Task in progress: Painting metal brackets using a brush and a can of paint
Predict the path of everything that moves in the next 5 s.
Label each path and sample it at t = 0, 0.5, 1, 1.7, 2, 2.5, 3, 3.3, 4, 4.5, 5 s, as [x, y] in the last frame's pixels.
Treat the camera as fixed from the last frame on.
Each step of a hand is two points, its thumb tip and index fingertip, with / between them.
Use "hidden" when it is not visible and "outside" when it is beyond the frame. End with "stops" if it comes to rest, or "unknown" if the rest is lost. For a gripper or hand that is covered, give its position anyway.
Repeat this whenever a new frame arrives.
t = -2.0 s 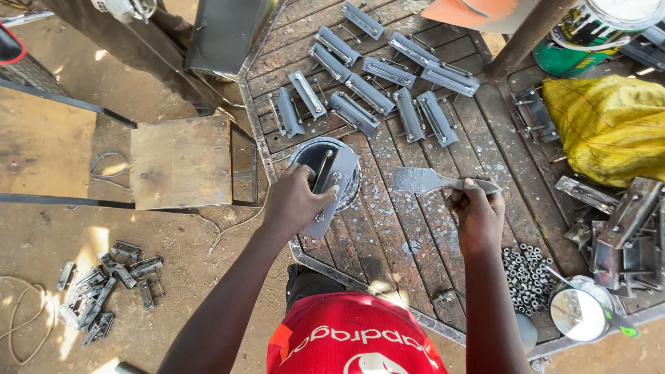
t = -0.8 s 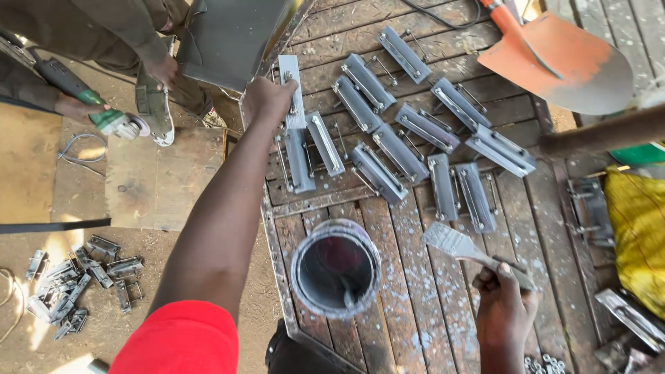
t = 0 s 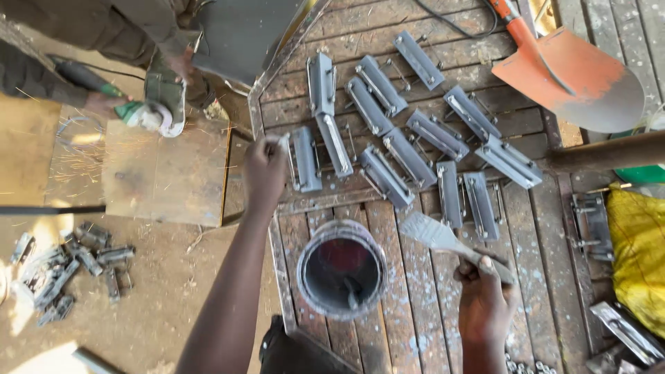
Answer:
paintbrush: [455, 245] [353, 288] [358, 263] stops
metal angle bracket with holes: outside outside outside outside outside outside [443, 328] [403, 331] [367, 322] [385, 339] [363, 321]
left hand: [280, 145]/[285, 144] [287, 303]/[294, 307] [299, 317]/[297, 311] [385, 352]/[378, 354] [419, 352]/[412, 348] [405, 333]/[396, 328] [421, 352]/[414, 337] [407, 338]/[398, 323] [365, 318]/[368, 314] [383, 335]/[381, 329] [353, 320]/[351, 304]
right hand: [484, 261]/[478, 256] [365, 311]/[355, 291] [378, 310]/[363, 290] [476, 354]/[479, 340] outside outside [422, 350]/[443, 336] [399, 351]/[408, 344] [428, 359]/[444, 326] [378, 367]/[387, 356] [428, 366]/[433, 340]

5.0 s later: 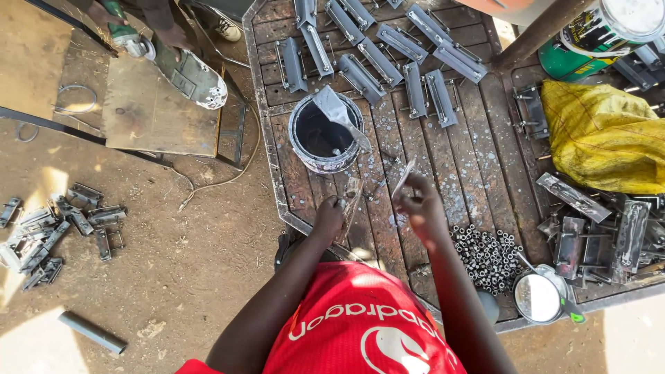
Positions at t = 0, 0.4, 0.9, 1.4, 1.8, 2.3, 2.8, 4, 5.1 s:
paintbrush: [341, 116] [341, 116] [341, 116] [343, 112] [340, 93] [327, 119] [321, 116] [372, 104] [346, 103]
metal angle bracket with holes: [348, 208] [378, 210] [356, 188] [274, 126] [264, 111] [271, 105] [266, 111] [292, 131] [302, 128]
long metal bolt: [403, 179] [404, 121] stops
left hand: [339, 203]/[337, 198] [380, 207]/[382, 206] [343, 208]/[343, 208] [263, 153]/[265, 151] [251, 129]/[255, 134] [251, 124]/[257, 132] [247, 129]/[251, 137] [261, 143]/[272, 153] [268, 131]/[276, 142]
right hand: [401, 196]/[405, 180] [386, 194]/[395, 179] [384, 154]/[388, 150] [364, 127]/[368, 125] [354, 94]/[361, 95] [331, 127]/[325, 116] [318, 121]/[321, 116] [405, 93]/[392, 102] [370, 88]/[364, 96]

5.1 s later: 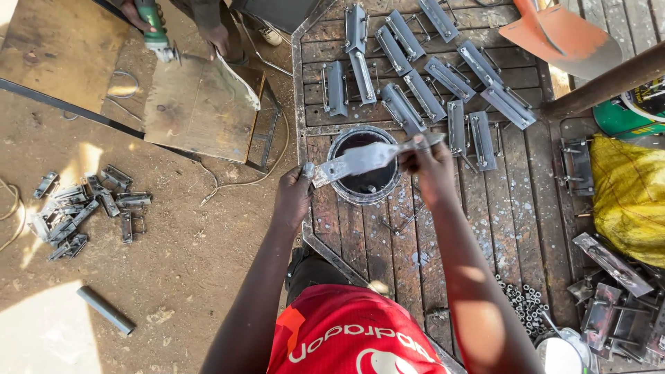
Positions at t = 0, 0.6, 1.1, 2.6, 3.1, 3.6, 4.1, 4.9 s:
paintbrush: [393, 151] [355, 157] [356, 157] [395, 167] [422, 155] [389, 153] [394, 150] [421, 147]
metal angle bracket with holes: [343, 166] [318, 157] [312, 153] [337, 159] [340, 161] [354, 166] [344, 168] [343, 166]
left hand: [310, 167]/[316, 178] [278, 169]/[285, 181] [274, 165]/[281, 179] [300, 168]/[304, 182] [308, 165]/[315, 179] [321, 165]/[327, 179] [311, 168]/[316, 181] [308, 170]/[314, 179]
right hand: [418, 139]/[411, 144] [355, 163]/[349, 151] [353, 162]/[356, 155] [409, 185]/[398, 171] [440, 155]/[437, 155] [412, 142]/[406, 146] [419, 140]/[412, 145] [449, 141]/[445, 145]

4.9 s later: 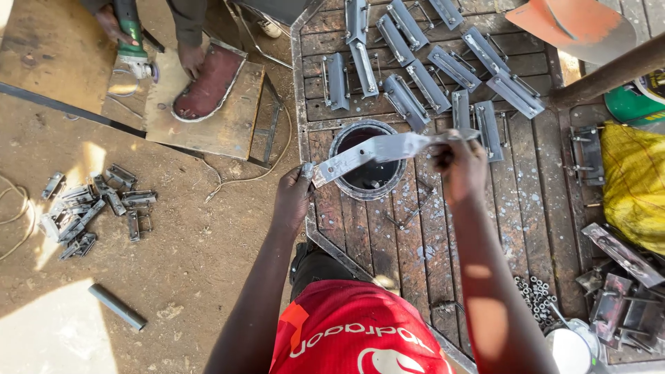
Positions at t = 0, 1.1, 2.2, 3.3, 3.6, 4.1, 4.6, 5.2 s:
paintbrush: [424, 141] [413, 139] [448, 131] [423, 156] [398, 212] [400, 212] [425, 196] [493, 153]
metal angle bracket with holes: [344, 162] [350, 164] [362, 162] [371, 146] [363, 134] [370, 140] [380, 144] [360, 156]
left hand: [309, 167]/[315, 176] [315, 167]/[320, 177] [331, 176]/[327, 190] [343, 166]/[342, 171] [343, 147]/[344, 154] [346, 156]/[347, 161] [344, 162]/[346, 169] [337, 178]/[340, 178]
right hand: [452, 135]/[449, 138] [441, 131]/[435, 134] [471, 138]/[458, 133] [441, 171]/[435, 158] [411, 227]/[400, 213] [418, 227]/[408, 213] [450, 200]/[434, 197] [530, 159]/[515, 150]

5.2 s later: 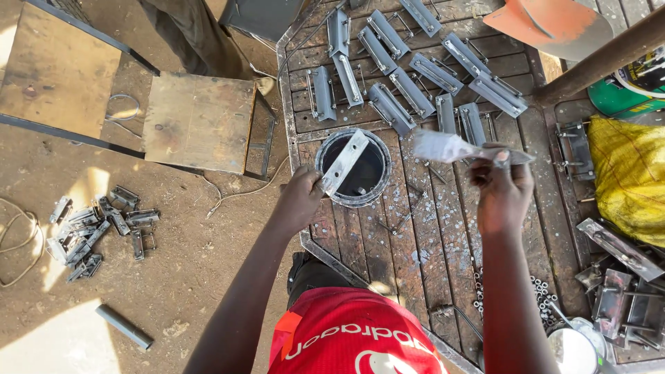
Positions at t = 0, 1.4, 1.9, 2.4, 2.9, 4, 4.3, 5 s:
paintbrush: [470, 152] [426, 148] [448, 153] [488, 162] [443, 134] [390, 142] [379, 141] [370, 153]
metal angle bracket with holes: [344, 163] [356, 177] [359, 179] [358, 170] [373, 186] [372, 158] [359, 155] [351, 166]
left hand: [323, 186]/[326, 185] [333, 192]/[337, 194] [324, 200]/[326, 198] [313, 196]/[316, 189] [329, 197]/[336, 188] [372, 168]/[369, 166] [358, 168]/[348, 173] [342, 173]/[343, 180]
right hand: [505, 155]/[491, 148] [458, 140]/[450, 139] [481, 134]/[473, 144] [516, 149]/[510, 156] [449, 155]/[440, 132] [380, 172]/[385, 165] [370, 171]/[373, 163] [364, 182]/[370, 170]

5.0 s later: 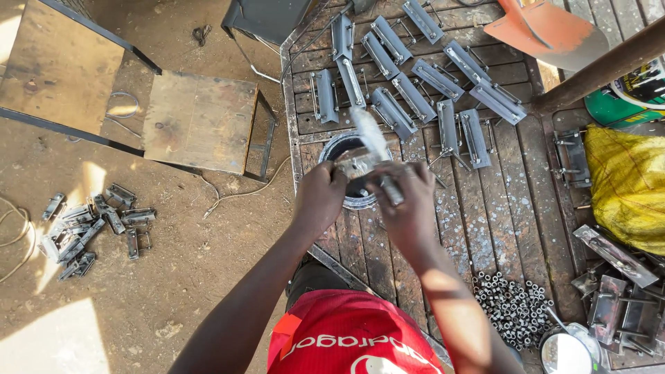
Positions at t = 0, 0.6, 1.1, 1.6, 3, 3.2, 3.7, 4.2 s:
paintbrush: [378, 154] [397, 152] [398, 149] [405, 150] [469, 146] [443, 147] [461, 143] [483, 155]
metal angle bracket with holes: [359, 166] [370, 162] [377, 154] [376, 147] [373, 142] [382, 146] stops
left hand: [348, 174]/[349, 181] [341, 168]/[347, 174] [341, 161]/[348, 166] [344, 156]/[349, 166] [339, 147]/[343, 153] [348, 147]/[352, 148] [348, 150]/[355, 157] [344, 152]/[351, 151]
right hand: [371, 182]/[378, 171] [418, 158]/[402, 143] [417, 156]/[404, 146] [422, 159]/[413, 149] [502, 137]/[491, 147] [473, 136]/[467, 144] [486, 134]/[475, 144] [516, 151]/[504, 156]

